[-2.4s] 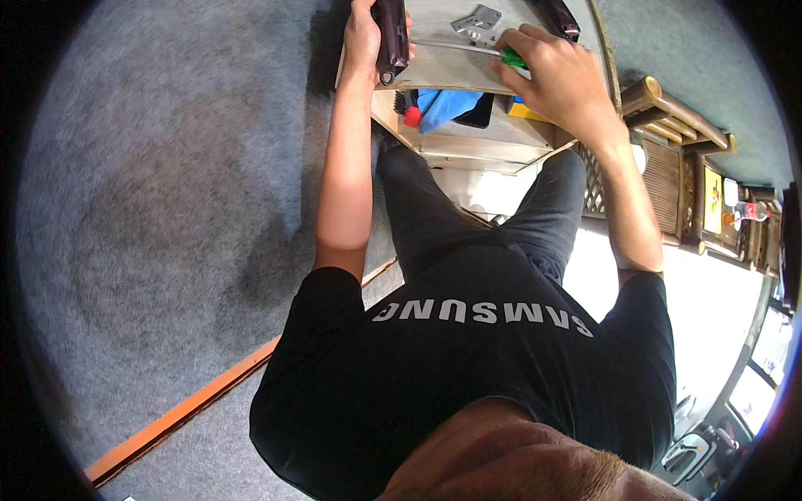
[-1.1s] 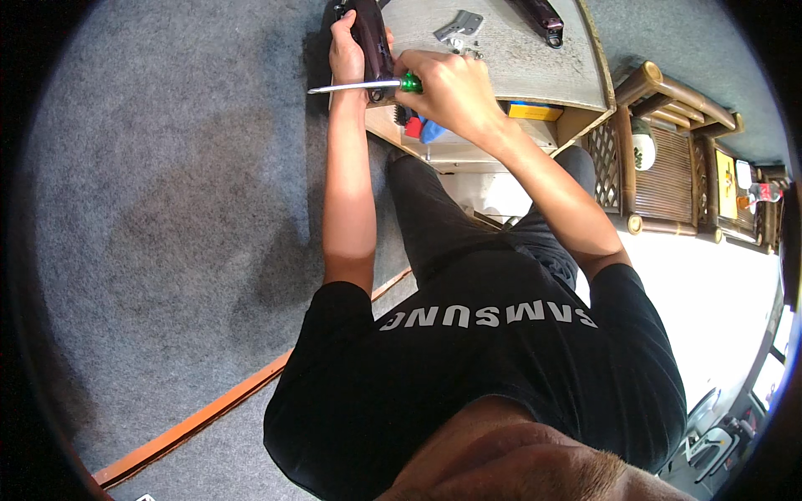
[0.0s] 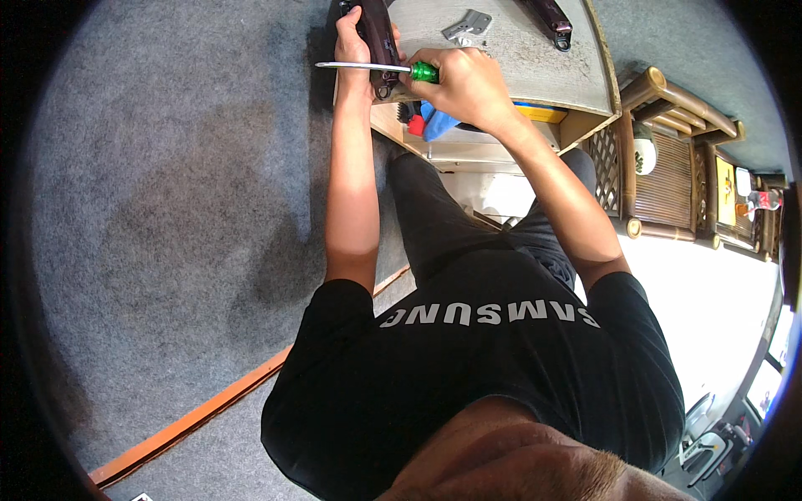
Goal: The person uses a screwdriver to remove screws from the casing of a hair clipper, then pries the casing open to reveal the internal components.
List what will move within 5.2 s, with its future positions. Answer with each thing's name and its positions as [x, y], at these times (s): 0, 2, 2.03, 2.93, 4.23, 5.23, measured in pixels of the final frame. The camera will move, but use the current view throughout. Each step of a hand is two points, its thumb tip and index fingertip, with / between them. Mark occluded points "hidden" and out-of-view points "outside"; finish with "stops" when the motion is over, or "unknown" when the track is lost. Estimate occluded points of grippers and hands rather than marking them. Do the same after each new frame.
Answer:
hair clipper body: [376, 45] [378, 45] [380, 45] [387, 49] stops
green-handled screwdriver: [401, 69] [429, 45] [437, 46] [485, 76] [485, 75] [452, 55]
maroon clipper casing cover: [382, 40] [385, 42] [386, 41] [394, 45] stops
left hand: [348, 14]/[388, 29] [348, 12]/[388, 29] [349, 10]/[389, 28] [364, 9]/[392, 15] [374, 7]/[392, 14] [360, 10]/[377, 13]
right hand: [413, 84]/[416, 69] [441, 72]/[449, 50] [452, 69]/[460, 48] [499, 89]/[496, 73] [504, 86]/[509, 63] [453, 79]/[466, 64]

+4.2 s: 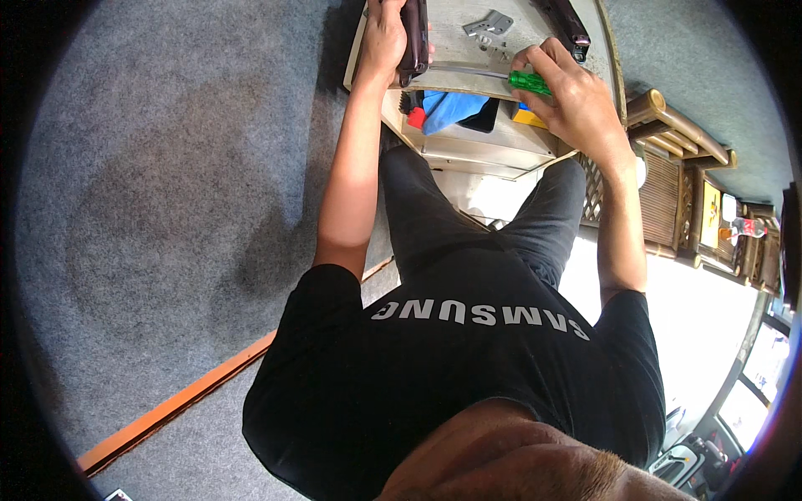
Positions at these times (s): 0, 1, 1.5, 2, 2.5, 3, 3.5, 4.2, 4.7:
green-handled screwdriver: [501, 75] [471, 51] [427, 52] [420, 53] [416, 55] stops
right hand: [519, 88]/[526, 67] [470, 74]/[483, 63] [435, 70]/[441, 61] [432, 74]/[439, 61] [429, 78]/[435, 59] stops

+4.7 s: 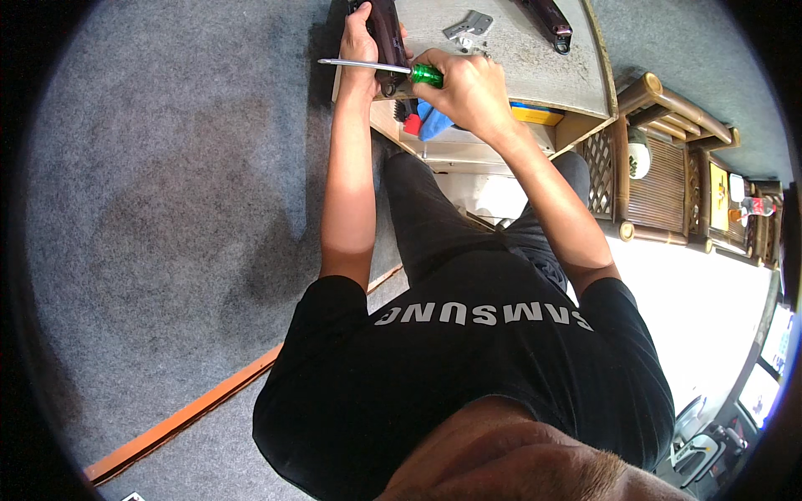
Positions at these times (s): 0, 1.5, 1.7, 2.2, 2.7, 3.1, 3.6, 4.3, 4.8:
hair clipper body: [383, 43] [395, 38] [394, 39] [399, 27] [486, 30] [495, 44] [491, 46] [466, 37] [445, 36]
green-handled screwdriver: [401, 69] [527, 7] [525, 5] [514, 9] [509, 19] [512, 29] [512, 32] [504, 35] [514, 16]
maroon clipper casing cover: [388, 39] [404, 36] [402, 37] [406, 25] [496, 33] [507, 46] [509, 46] [499, 33] [515, 10]
left hand: [357, 9]/[395, 26] [380, 3]/[420, 17] [382, 2]/[417, 20] outside/[411, 2] outside/[477, 3] [490, 8]/[491, 13] [485, 6]/[488, 17] outside/[467, 5] outside
right hand: [420, 86]/[420, 67] [515, 25]/[520, 26] [516, 24]/[519, 23] [497, 31]/[511, 41] [490, 38]/[516, 62] [504, 51]/[514, 65] [505, 52]/[517, 66] [502, 56]/[520, 66] [509, 34]/[532, 48]

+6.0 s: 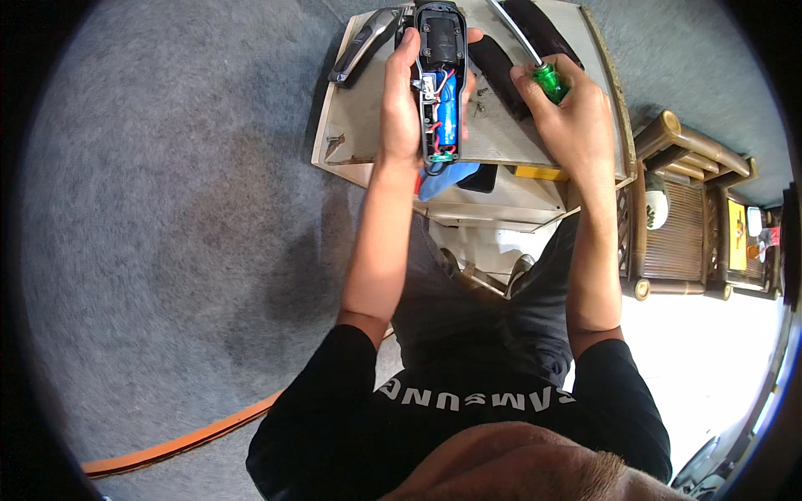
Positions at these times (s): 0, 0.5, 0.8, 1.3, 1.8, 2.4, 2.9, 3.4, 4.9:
hair clipper body: [440, 85] [393, 93] [390, 90] [394, 91] [398, 94] [397, 94] [397, 94] [397, 95] hidden
green-handled screwdriver: [530, 53] [495, 72] [495, 77] [489, 88] [485, 95] stops
left hand: [395, 30]/[477, 38] [353, 55]/[428, 49] [350, 57]/[418, 50] [347, 50]/[409, 47] [351, 49]/[416, 43] stops
right hand: [516, 73]/[536, 79] [499, 92]/[512, 81] [502, 94]/[517, 91] [496, 103]/[515, 100] [494, 111]/[524, 124] stops

